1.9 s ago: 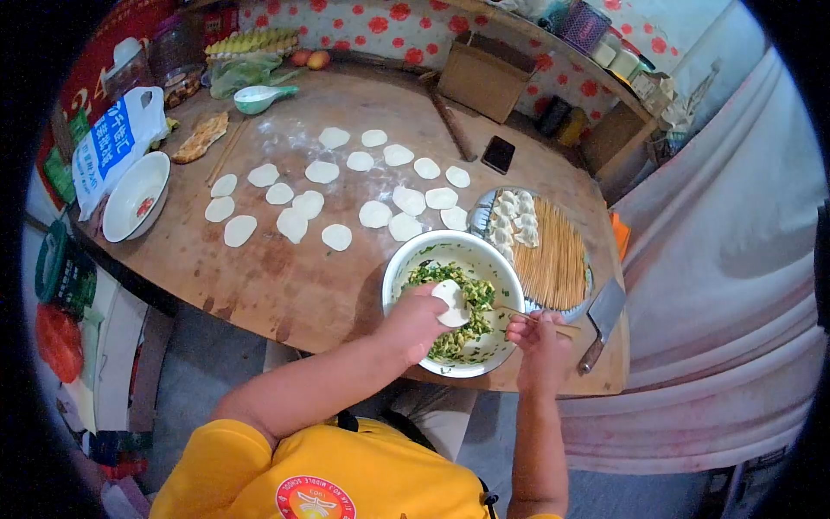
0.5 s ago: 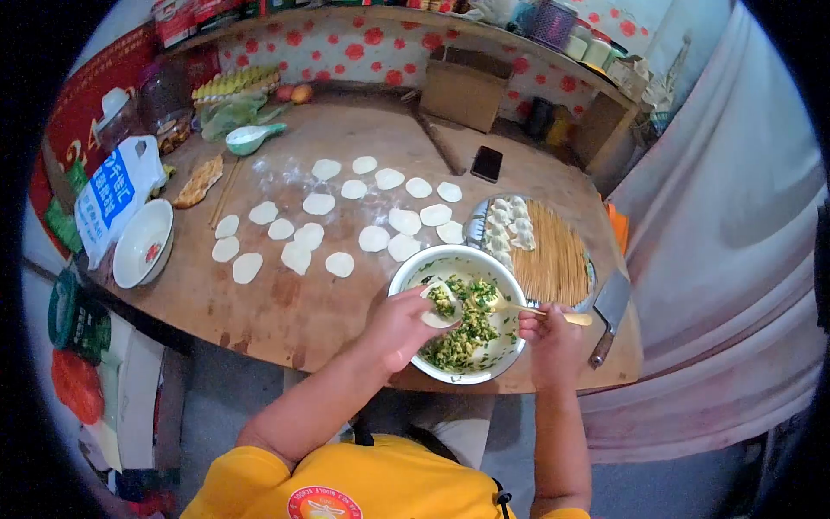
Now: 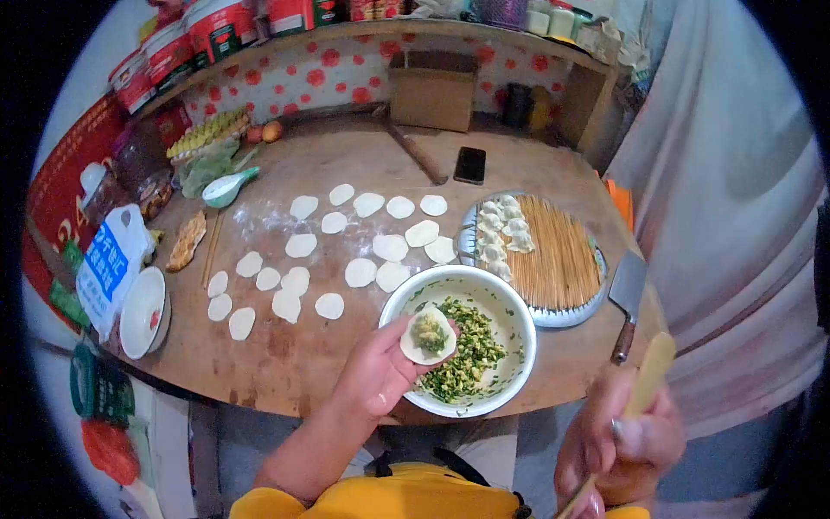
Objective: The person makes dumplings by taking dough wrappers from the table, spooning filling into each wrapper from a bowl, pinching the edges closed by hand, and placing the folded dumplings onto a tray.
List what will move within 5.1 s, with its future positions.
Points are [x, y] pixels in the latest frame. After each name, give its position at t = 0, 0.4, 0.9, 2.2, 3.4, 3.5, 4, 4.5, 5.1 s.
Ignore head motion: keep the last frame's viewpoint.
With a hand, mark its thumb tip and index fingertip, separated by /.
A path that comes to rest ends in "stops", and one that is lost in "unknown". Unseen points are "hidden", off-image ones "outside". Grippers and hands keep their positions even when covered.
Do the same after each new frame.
gold metal spoon: [622, 428] [648, 413] [511, 342] [510, 352] stops
round dough wrapper: [428, 336] [417, 336] [405, 352] [426, 440] [422, 469] [422, 469] [416, 465] [427, 466] [418, 465]
left hand: [404, 317]/[433, 310] [392, 316]/[425, 312] [381, 336]/[411, 326] [417, 430]/[440, 411] [422, 494]/[447, 436] [422, 491]/[445, 435] [427, 485]/[446, 441] [431, 478]/[449, 429] [411, 468]/[414, 440]
right hand: [635, 419]/[608, 444] [646, 420]/[618, 439] [528, 333]/[523, 337] [435, 472]/[423, 469] [430, 500]/[434, 454] [433, 498]/[434, 457] [434, 474]/[425, 463] [440, 468]/[441, 452] [426, 476]/[425, 457]

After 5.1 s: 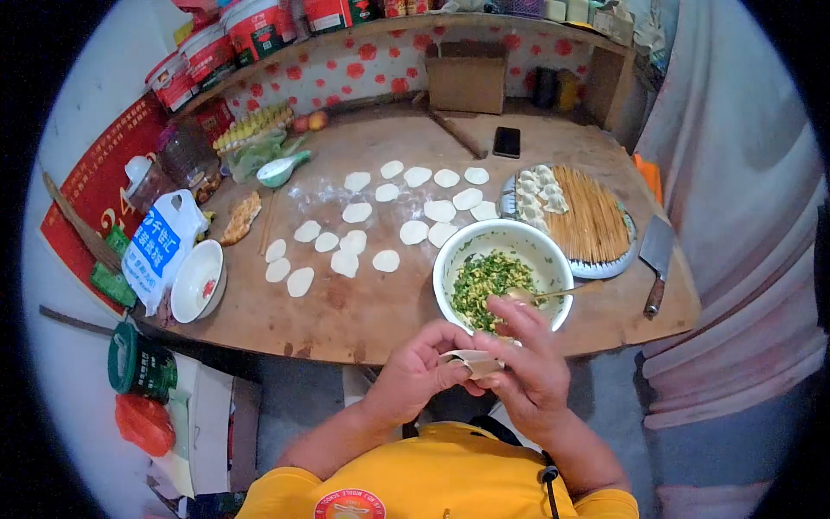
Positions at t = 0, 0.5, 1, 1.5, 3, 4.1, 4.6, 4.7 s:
round dough wrapper: [475, 362] [483, 368] [482, 371] [484, 374] [483, 378] [504, 403] [479, 345] [479, 354]
left hand: [468, 366]/[470, 344] [478, 369]/[481, 351] [485, 380]/[493, 355] [480, 386]/[482, 353] [476, 381]/[480, 362] [490, 382]/[484, 388] [474, 363]/[480, 322] [468, 360]/[472, 326]
right hand: [482, 372]/[482, 347] [504, 372]/[511, 356] [497, 385]/[501, 360] [494, 391]/[505, 365] [491, 382]/[498, 372] [515, 399]/[518, 393] [531, 344]/[535, 311] [526, 333]/[518, 305]

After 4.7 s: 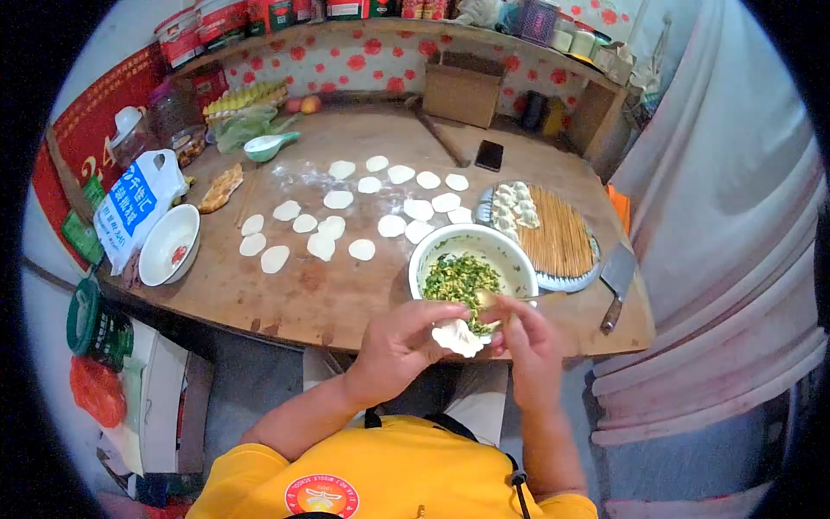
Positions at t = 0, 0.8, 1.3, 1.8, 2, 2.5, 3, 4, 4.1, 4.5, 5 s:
gold metal spoon: [514, 300] [514, 300] [514, 300] [514, 300] [514, 300] [514, 300] [516, 290] [512, 286] [515, 286] [530, 269] [481, 289]
round dough wrapper: [460, 339] [541, 234] [530, 233] stops
round dough wrapper: [341, 169] [341, 169] [341, 169] [341, 169] [341, 169] [341, 169] [346, 168] [377, 272] [392, 266] [464, 268] [467, 264]
left hand: [450, 343]/[458, 311] [350, 319]/[349, 306] [361, 313]/[359, 303] [302, 233]/[300, 221] [316, 202]/[318, 193] [337, 164]/[335, 163] [345, 166]/[345, 165] [365, 264]/[374, 253] [382, 260]/[391, 248] [455, 261]/[458, 253] [465, 264]/[471, 244]
right hand: [503, 323]/[497, 299] [542, 236]/[545, 228] [546, 240]/[555, 223] [547, 323]/[552, 302] [538, 317]/[544, 298] [538, 293]/[541, 285] [520, 290]/[521, 289] [521, 272]/[515, 276] [526, 273]/[519, 276] [545, 266]/[538, 270] [482, 304]/[479, 284]

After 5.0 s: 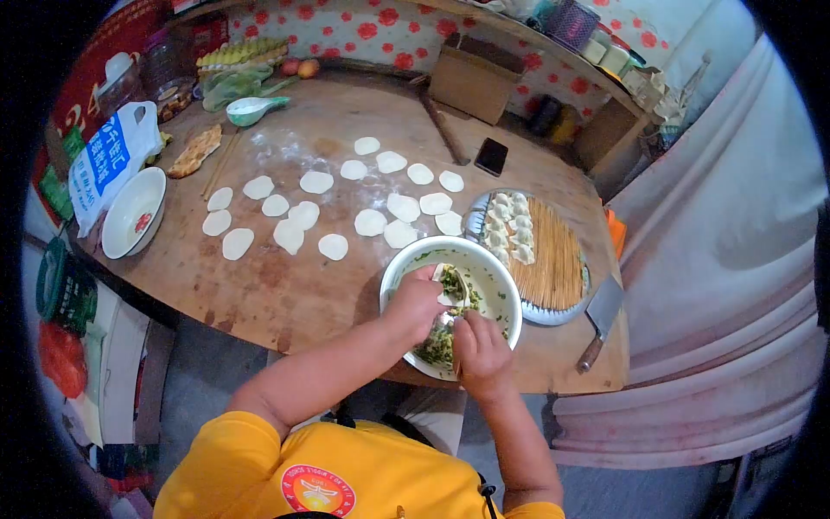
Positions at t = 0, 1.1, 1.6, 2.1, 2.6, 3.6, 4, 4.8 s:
gold metal spoon: [460, 324] [509, 344] stops
round dough wrapper: [449, 285] [434, 335] [425, 320] [443, 303] [438, 326] [450, 378] [447, 385] [431, 394]
left hand: [446, 287]/[458, 263] [422, 335]/[440, 312] [423, 309]/[441, 299] [424, 276]/[444, 274] [415, 290]/[444, 293] [441, 399]/[462, 351] [441, 403]/[459, 358] [436, 407]/[457, 376]
right hand: [458, 338]/[459, 318] [461, 356]/[476, 321] [435, 329]/[431, 307] [477, 288]/[471, 275] [457, 346]/[463, 308] [451, 410]/[481, 362] [454, 413]/[459, 381] [448, 416]/[442, 393]

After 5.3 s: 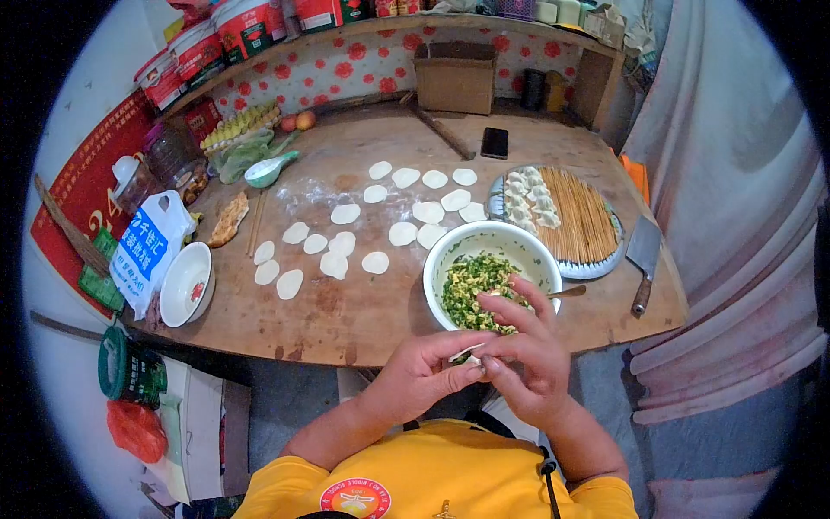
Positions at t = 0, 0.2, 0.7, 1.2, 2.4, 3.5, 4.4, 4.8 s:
round dough wrapper: [469, 356] [471, 355] [471, 356] [490, 354] [495, 366] [493, 375] [497, 356] [498, 367]
left hand: [480, 373]/[494, 338] [481, 374]/[489, 330] [476, 368]/[474, 321] [489, 366]/[492, 339] [482, 380]/[494, 349] [493, 374]/[494, 352] [486, 371]/[488, 339] [486, 378]/[494, 354]
right hand: [484, 366]/[479, 350] [488, 362]/[484, 334] [484, 362]/[491, 358] [513, 361]/[516, 345] [507, 375]/[508, 357] [504, 391]/[510, 377] [509, 366]/[525, 350] [500, 380]/[509, 361]

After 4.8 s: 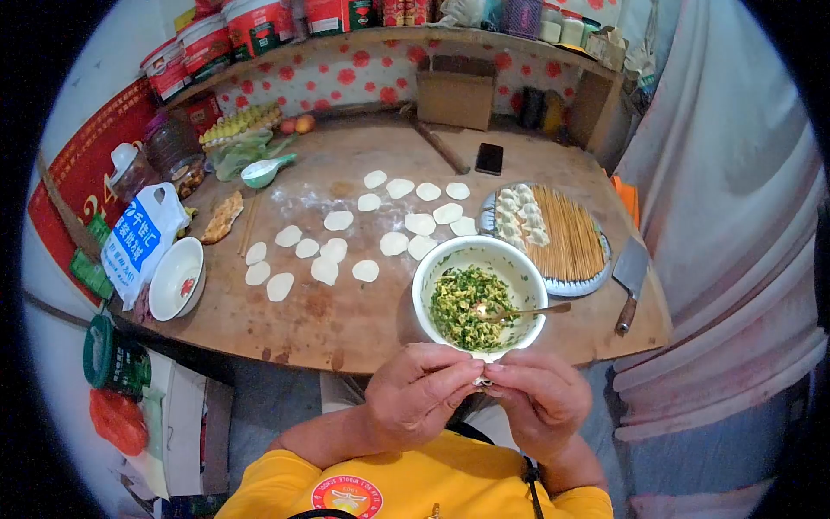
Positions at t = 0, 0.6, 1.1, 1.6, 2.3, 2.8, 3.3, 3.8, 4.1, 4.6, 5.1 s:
round dough wrapper: [482, 376] [496, 307] [488, 331] [476, 303] [472, 309] [483, 308] [518, 298] [541, 251] stops
left hand: [471, 386]/[480, 364] [482, 292]/[485, 282] [478, 320]/[476, 323] [470, 312]/[468, 278] [456, 315]/[467, 289] [462, 311]/[473, 286] [491, 308]/[509, 284] [372, 266]/[375, 250] [359, 271]/[360, 257] [361, 268]/[359, 255] [373, 196]/[374, 186]
right hand: [484, 389]/[494, 371] [513, 298]/[513, 283] [495, 320]/[498, 315] [511, 319]/[516, 293] [490, 317]/[499, 303] [511, 298]/[502, 286] [534, 292]/[525, 288] [550, 249]/[548, 251] [553, 253]/[557, 244] [555, 250]/[554, 244] [573, 326]/[571, 318]

